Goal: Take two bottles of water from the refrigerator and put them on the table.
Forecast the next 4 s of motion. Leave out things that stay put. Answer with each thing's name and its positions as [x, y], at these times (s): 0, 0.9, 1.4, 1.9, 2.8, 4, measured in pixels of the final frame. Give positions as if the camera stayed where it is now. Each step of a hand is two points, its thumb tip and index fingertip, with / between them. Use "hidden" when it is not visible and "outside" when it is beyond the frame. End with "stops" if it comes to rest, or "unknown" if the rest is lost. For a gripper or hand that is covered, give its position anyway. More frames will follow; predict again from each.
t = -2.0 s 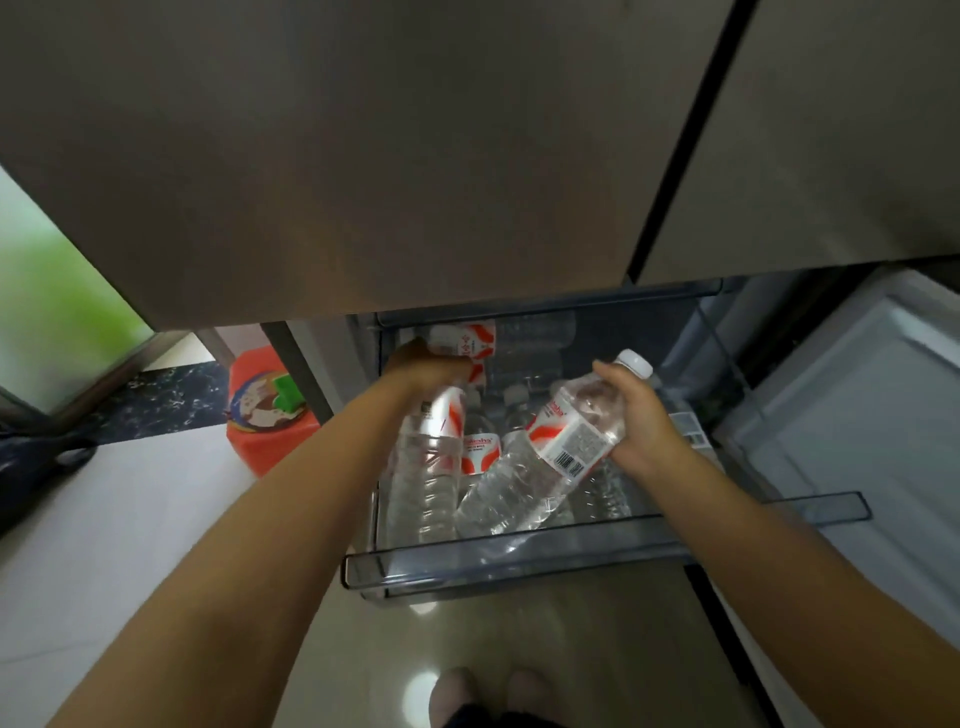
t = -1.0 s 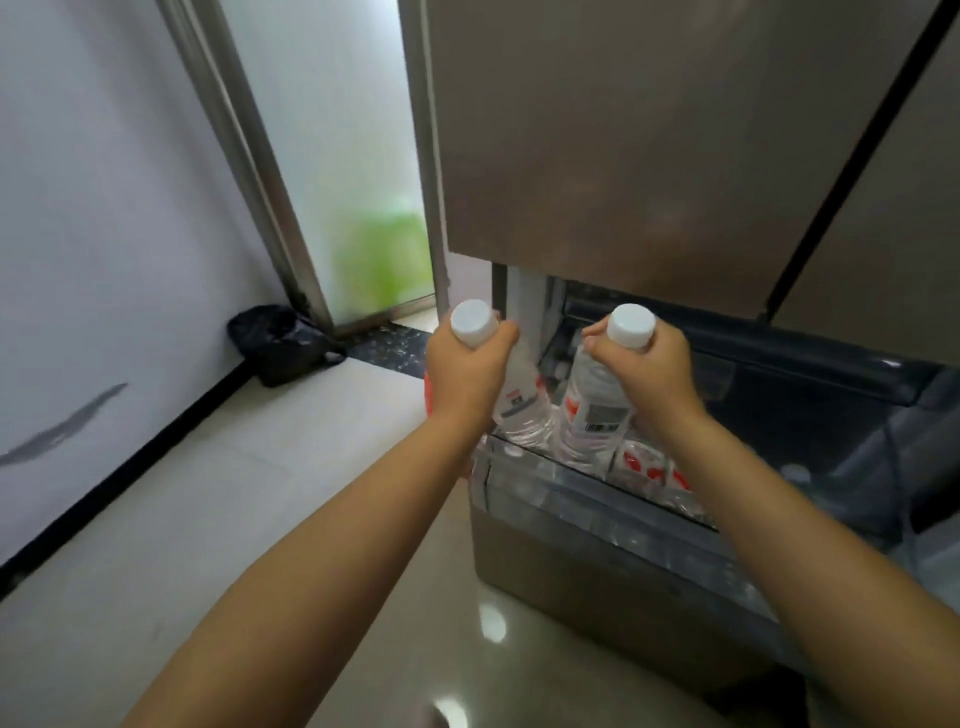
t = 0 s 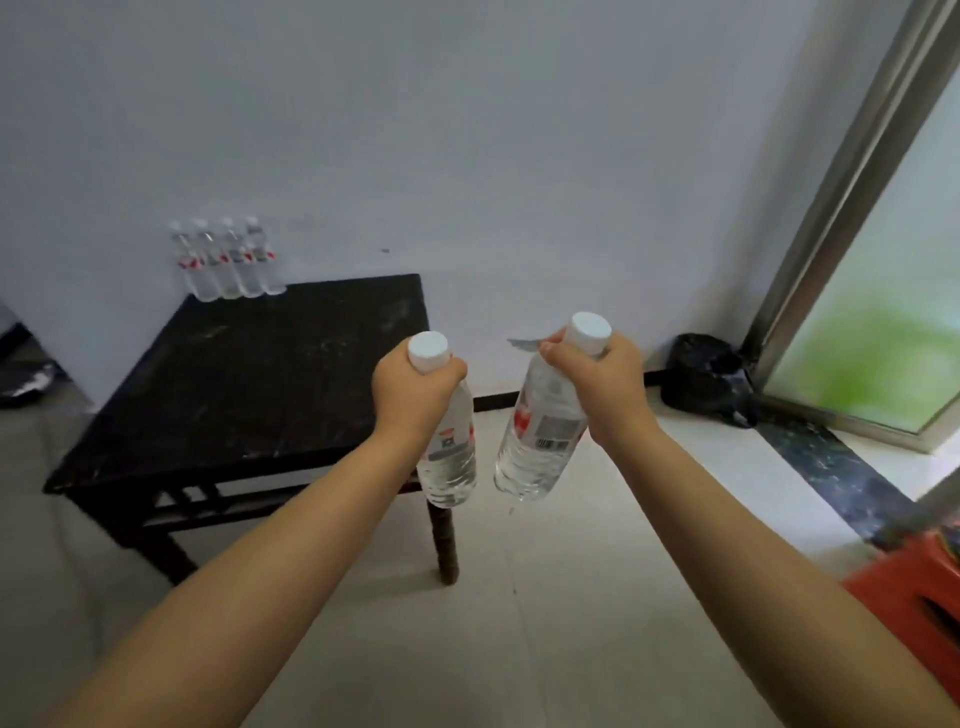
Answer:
clear water bottle with red label: [444, 432] [205, 252] [220, 227] [272, 243] [275, 249] [267, 236]
clear water bottle with red label: [547, 417] [275, 239] [273, 226] [294, 236] [296, 247] [289, 236]
left hand: [461, 356]/[452, 353] [220, 209]/[208, 209] [236, 194]/[224, 192] [279, 221]/[280, 222] [275, 231]/[278, 229] [261, 218]/[266, 209]
right hand: [539, 346]/[547, 348] [241, 199]/[268, 211] [256, 197]/[279, 203] [283, 217]/[297, 214] [285, 230]/[300, 226] [291, 227]/[301, 218]

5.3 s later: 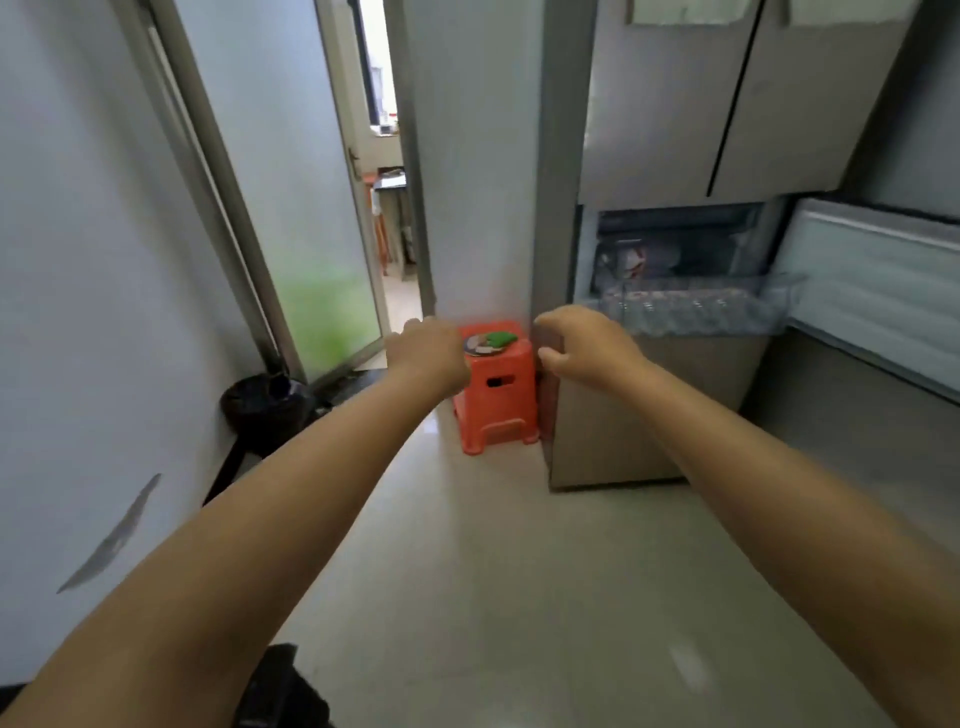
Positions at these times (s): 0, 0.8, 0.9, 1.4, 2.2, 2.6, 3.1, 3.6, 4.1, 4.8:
clear water bottle with red label: hidden [733, 298] [733, 298] [733, 298] [733, 298] [722, 305] [732, 270] [751, 230] [735, 181] [597, 347]
clear water bottle with red label: hidden hidden hidden hidden [748, 303] [745, 309] [759, 271] [779, 230] [756, 188] [615, 301]
left hand: [453, 355]/[447, 343] [682, 255]/[674, 260] [681, 257]/[673, 259] [664, 272]/[652, 280] [709, 281]/[702, 289] [709, 277]/[699, 289] [717, 252]/[720, 253] [734, 216]/[737, 216] [690, 161]/[695, 164] [516, 293]/[521, 299]
right hand: [541, 348]/[536, 326] [787, 227]/[782, 217] [779, 225]/[774, 218] [739, 256]/[733, 260] [730, 279]/[724, 283] [724, 282]/[724, 287] [734, 257]/[739, 249] [752, 219]/[768, 207] [713, 181]/[733, 168] [548, 279]/[570, 254]

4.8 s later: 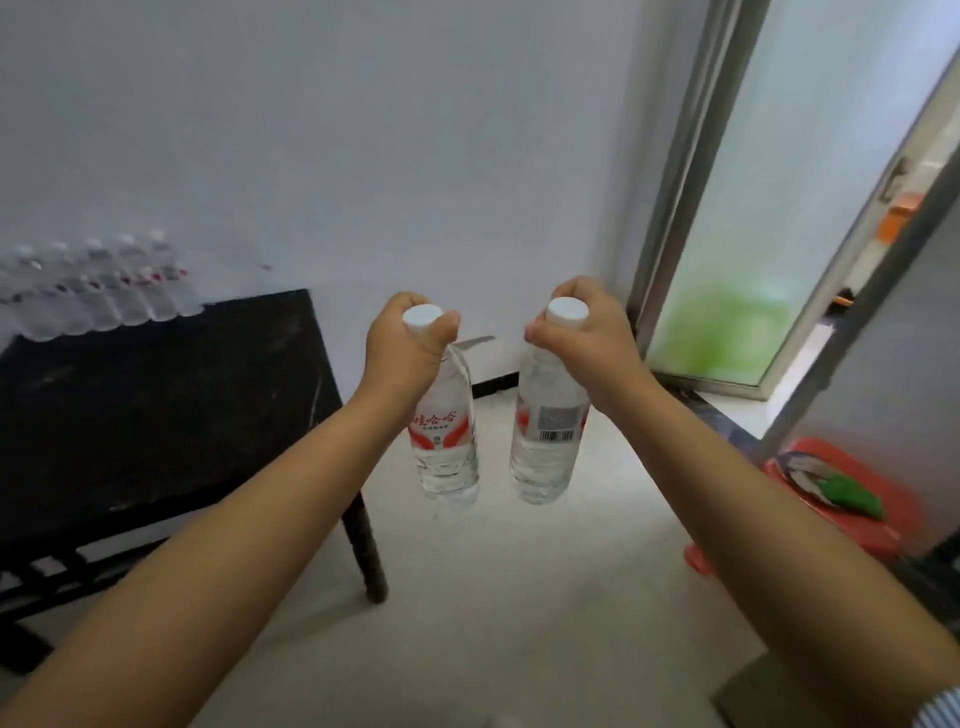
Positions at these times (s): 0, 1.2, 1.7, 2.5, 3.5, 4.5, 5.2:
clear water bottle with red label: [441, 417] [28, 260] [125, 240] [178, 255] [172, 259] [109, 203] hidden
clear water bottle with red label: [550, 413] [120, 248] [188, 243] [218, 263] [205, 263] [137, 237] hidden
left hand: [451, 307]/[441, 313] [45, 213]/[32, 212] [147, 214]/[138, 212] [193, 237]/[186, 234] [175, 246]/[179, 244] [160, 194]/[171, 191] [462, 339]/[485, 340]
right hand: [523, 327]/[551, 314] [116, 210]/[119, 201] [184, 218]/[192, 214] [209, 241]/[213, 235] [190, 245]/[190, 235] [200, 178]/[206, 171] [510, 369]/[528, 375]

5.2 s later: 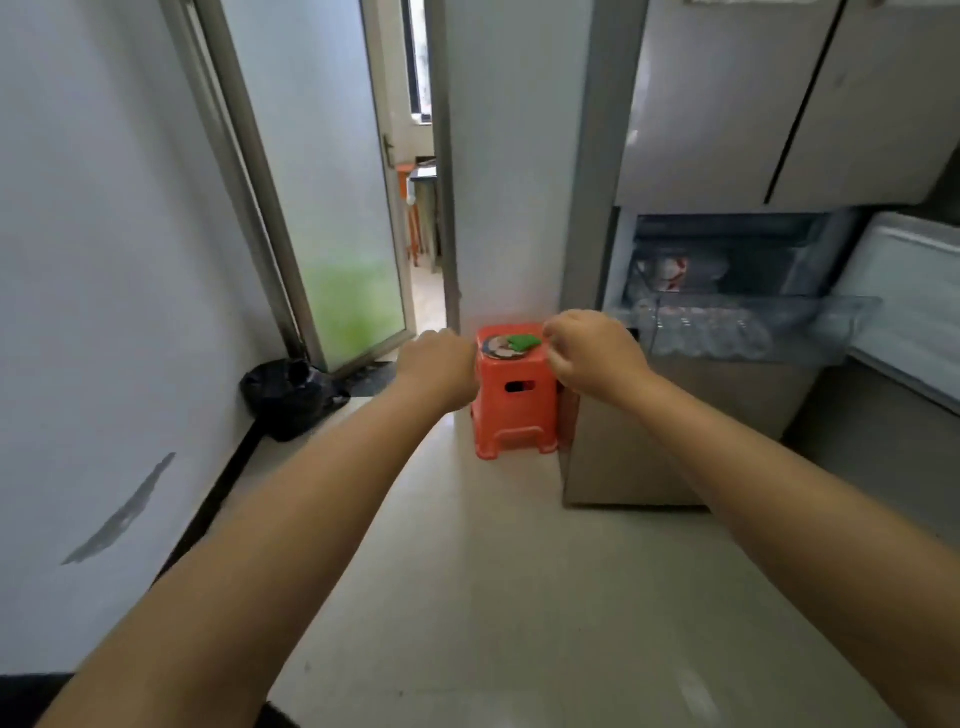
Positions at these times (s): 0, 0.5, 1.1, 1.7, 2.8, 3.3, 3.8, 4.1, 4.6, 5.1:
clear water bottle with red label: hidden hidden [687, 280] [687, 280] [674, 292] [690, 283] [717, 269] [719, 256] [715, 251] [721, 221]
clear water bottle with red label: [682, 272] [682, 272] [682, 272] [682, 272] [738, 296] [735, 296] [752, 300] [763, 300] [765, 260] [734, 220]
left hand: [462, 363]/[460, 356] [693, 283]/[681, 283] [696, 273]/[688, 275] [686, 293]/[675, 295] [665, 298]/[650, 289] [671, 279]/[665, 269] [711, 266]/[698, 256] [715, 241]/[699, 240] [721, 216]/[707, 219] [714, 165]/[708, 178]
right hand: [553, 342]/[548, 342] [797, 283]/[785, 278] [781, 263]/[775, 263] [709, 279]/[707, 256] [746, 307]/[744, 293] [733, 303]/[728, 286] [729, 305]/[715, 287] [741, 303]/[733, 290] [752, 251]/[750, 246] [728, 192]/[722, 189]

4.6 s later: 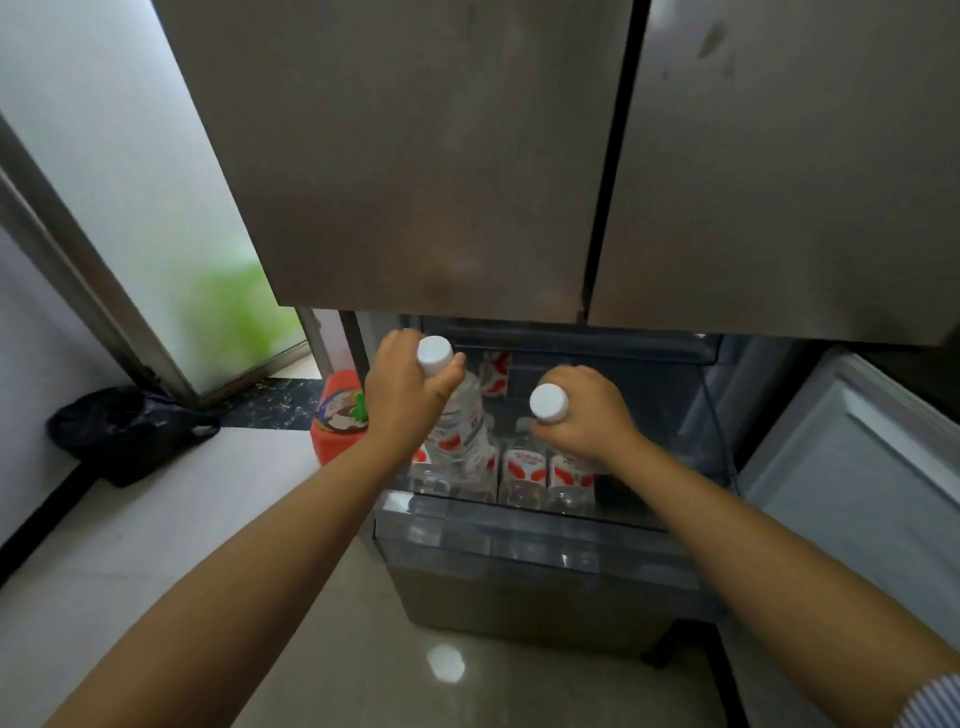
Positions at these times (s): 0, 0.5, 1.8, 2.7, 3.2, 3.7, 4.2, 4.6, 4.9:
clear water bottle with red label: [453, 413] [186, 499] hidden hidden hidden hidden hidden hidden hidden
clear water bottle with red label: [567, 428] [366, 431] hidden hidden hidden hidden hidden hidden hidden
left hand: [455, 346]/[431, 347] [68, 369]/[36, 416] unknown
right hand: [531, 416]/[537, 397] [279, 387]/[291, 365] unknown

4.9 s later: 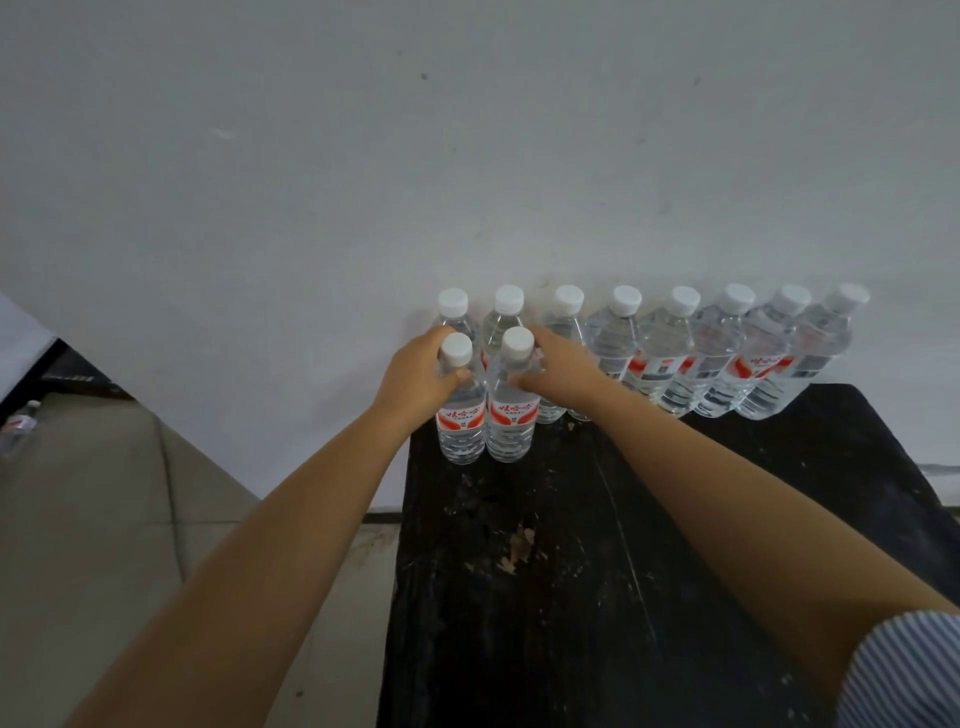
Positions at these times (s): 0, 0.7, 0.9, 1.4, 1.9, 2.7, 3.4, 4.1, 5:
clear water bottle with red label: [461, 405] [434, 361] [434, 361] [434, 361] hidden hidden hidden hidden hidden
left hand: [470, 367]/[460, 335] [519, 433]/[521, 423] [605, 480]/[609, 465] outside unknown
right hand: [512, 376]/[512, 333] [627, 392]/[611, 360] [749, 445]/[719, 403] unknown

